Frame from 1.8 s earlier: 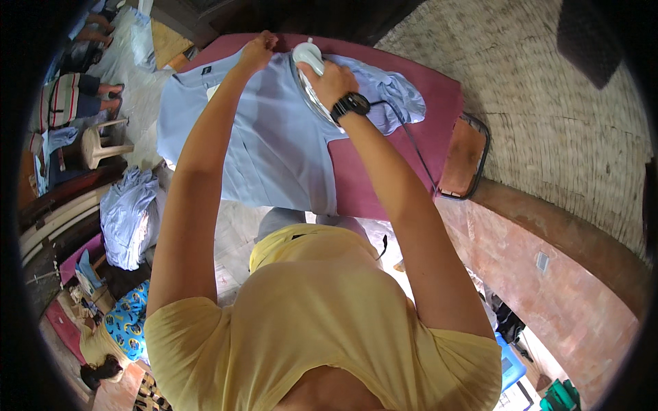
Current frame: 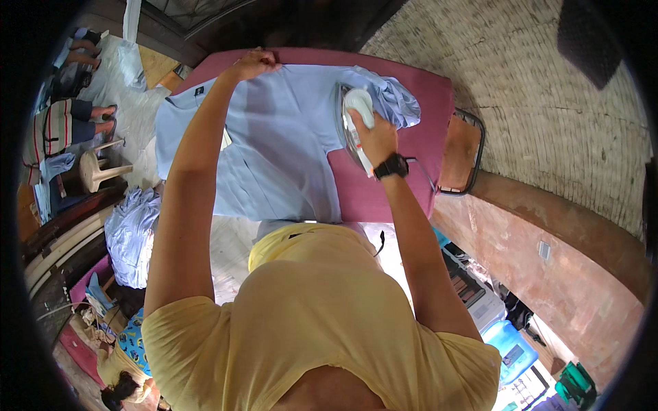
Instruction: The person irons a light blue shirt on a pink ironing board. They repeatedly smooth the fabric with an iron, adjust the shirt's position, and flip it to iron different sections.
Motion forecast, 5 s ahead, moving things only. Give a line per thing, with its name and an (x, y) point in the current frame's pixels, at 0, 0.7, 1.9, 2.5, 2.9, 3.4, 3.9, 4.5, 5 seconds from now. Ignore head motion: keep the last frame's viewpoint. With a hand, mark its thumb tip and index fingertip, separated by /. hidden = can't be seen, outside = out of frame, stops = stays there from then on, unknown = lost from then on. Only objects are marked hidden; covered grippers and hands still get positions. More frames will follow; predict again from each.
white electric iron: (357, 125) (301, 78) (363, 118) (349, 128) (318, 106) (298, 79) (327, 112) (371, 125) (359, 143)
left hand: (278, 70)/(271, 67) (276, 49)/(272, 50) (270, 49)/(271, 51) (271, 48)/(271, 52) (278, 61)/(273, 59) (274, 47)/(275, 51) (273, 48)/(274, 51) stops
right hand: (350, 111)/(366, 116) (288, 66)/(308, 67) (358, 98)/(370, 105) (342, 121)/(356, 120) (310, 90)/(326, 92) (287, 67)/(307, 70) (316, 103)/(334, 102) (364, 102)/(375, 109) (350, 132)/(360, 130)

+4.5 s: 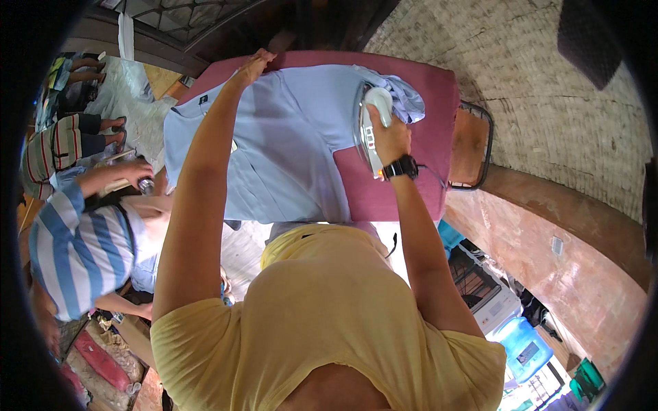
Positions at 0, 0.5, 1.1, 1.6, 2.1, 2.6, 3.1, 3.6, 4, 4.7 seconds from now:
white electric iron: (374, 127) (364, 147) (331, 121) (346, 134) (474, 155) (467, 156) (479, 168) stops
light blue shirt: (280, 139) (280, 139) (280, 139) (280, 139) (278, 139) (287, 178) (251, 194) (199, 219) (196, 280) (187, 325)
left hand: (272, 55)/(269, 61) (271, 55)/(269, 59) (273, 55)/(273, 60) (271, 53)/(270, 59) (274, 71)/(272, 70) (266, 118)/(256, 117) (200, 171)/(194, 159) (196, 302)/(192, 295) (167, 372)/(164, 370) outside
right hand: (366, 104)/(379, 110) (355, 136)/(365, 133) (313, 106)/(327, 103) (333, 126)/(345, 122) (481, 133)/(486, 144) (481, 132)/(478, 147) (400, 84)/(417, 71) (189, 159)/(167, 163) (174, 182)/(170, 186) (239, 231)/(228, 228)

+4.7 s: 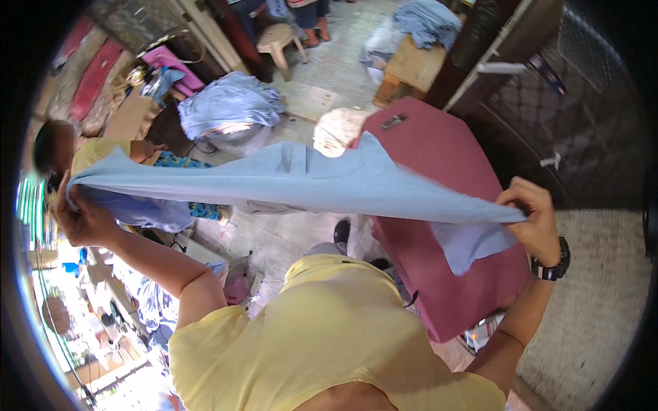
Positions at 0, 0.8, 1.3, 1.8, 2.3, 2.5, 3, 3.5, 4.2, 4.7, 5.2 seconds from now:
light blue shirt: (303, 183) (502, 153) (428, 205) (448, 217) (452, 226) (455, 223) (458, 241) (467, 238) (460, 228) (460, 214) (467, 225)
left hand: (74, 176)/(66, 177) (167, 46)/(165, 43) (319, 234)/(321, 227) (415, 274)/(426, 264) (405, 284)/(420, 279) (437, 255)/(445, 254) (494, 234)/(498, 227) (495, 232)/(507, 237) (483, 224)/(486, 218) (478, 241)/(489, 240) (481, 259)/(494, 255)
right hand: (494, 215)/(494, 208) (602, 173)/(610, 164) (507, 266)/(516, 252) (513, 261)/(517, 258) (508, 282)/(508, 287) (483, 270)/(475, 281) (473, 276)/(476, 281) (478, 272)/(490, 264) (485, 242)/(499, 239) (478, 242)/(496, 239) (476, 266)/(492, 270)

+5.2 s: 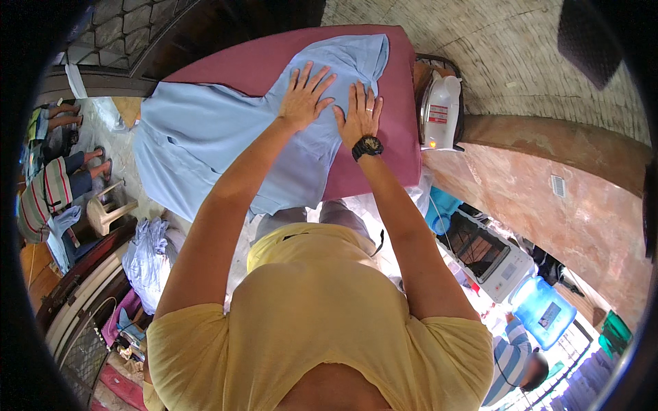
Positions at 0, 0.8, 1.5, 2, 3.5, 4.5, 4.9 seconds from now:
white electric iron: (441, 112) (439, 113) (323, 116) (313, 78) (297, 119) (291, 132) (287, 133)
light blue shirt: (252, 132) (255, 138) (257, 142) (231, 154) stops
left hand: (330, 97)/(334, 77) (356, 116)/(364, 94) (303, 58)/(300, 50) (282, 54)/(283, 54) (256, 81)/(259, 81) (258, 69)/(259, 78) (258, 67)/(258, 74)
right hand: (337, 107)/(353, 86) (446, 91)/(456, 100) (317, 101)/(346, 106) (306, 62)/(335, 72) (285, 103)/(313, 99) (280, 117)/(307, 113) (275, 117)/(301, 111)

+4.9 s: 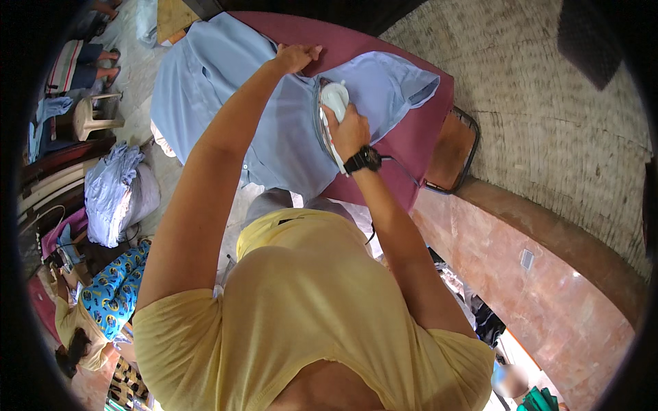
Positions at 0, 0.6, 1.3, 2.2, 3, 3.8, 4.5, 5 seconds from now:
white electric iron: (333, 122) (353, 162) (361, 109) (369, 121) (346, 89) (379, 159) (365, 156) (357, 160)
light blue shirt: (278, 121) (278, 121) (278, 121) (278, 121) (278, 121) (278, 121) (291, 125) (285, 116)
left hand: (321, 50)/(314, 56) (322, 48)/(313, 62) (321, 55)/(315, 51) (321, 58)/(314, 57) (319, 54)/(316, 51) (332, 148)/(338, 140) (325, 80)/(319, 69) (316, 82)/(312, 74)
right hand: (322, 103)/(344, 109) (344, 161)/(363, 157) (362, 89)/(378, 101) (381, 97)/(375, 109) (338, 66)/(351, 81) (372, 155)/(382, 154) (355, 159)/(367, 155) (347, 167)/(361, 162)

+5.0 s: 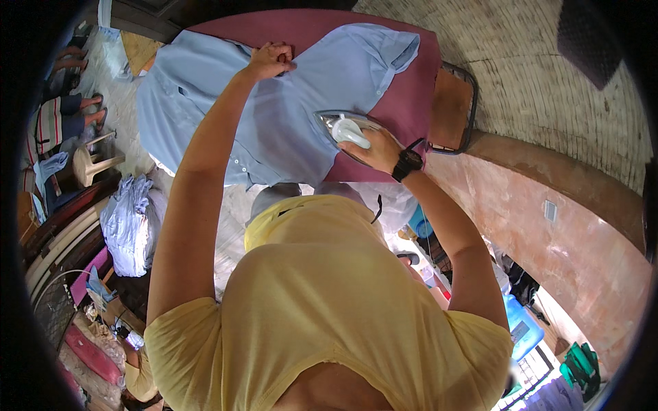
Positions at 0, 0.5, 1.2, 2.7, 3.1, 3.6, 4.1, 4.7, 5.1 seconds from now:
white electric iron: (352, 137) (321, 109) (353, 101) (361, 140) (356, 87) (352, 93) (330, 86) (319, 93) (356, 135)
left hand: (293, 69)/(287, 63) (297, 34)/(288, 34) (297, 31)/(289, 35) stops
right hand: (342, 146)/(357, 138) (311, 104)/(325, 105) (357, 71)/(363, 77) (351, 134)/(362, 132) (355, 57)/(362, 70) (353, 60)/(359, 65) (314, 67)/(328, 71) (304, 81)/(319, 83) (347, 124)/(356, 121)

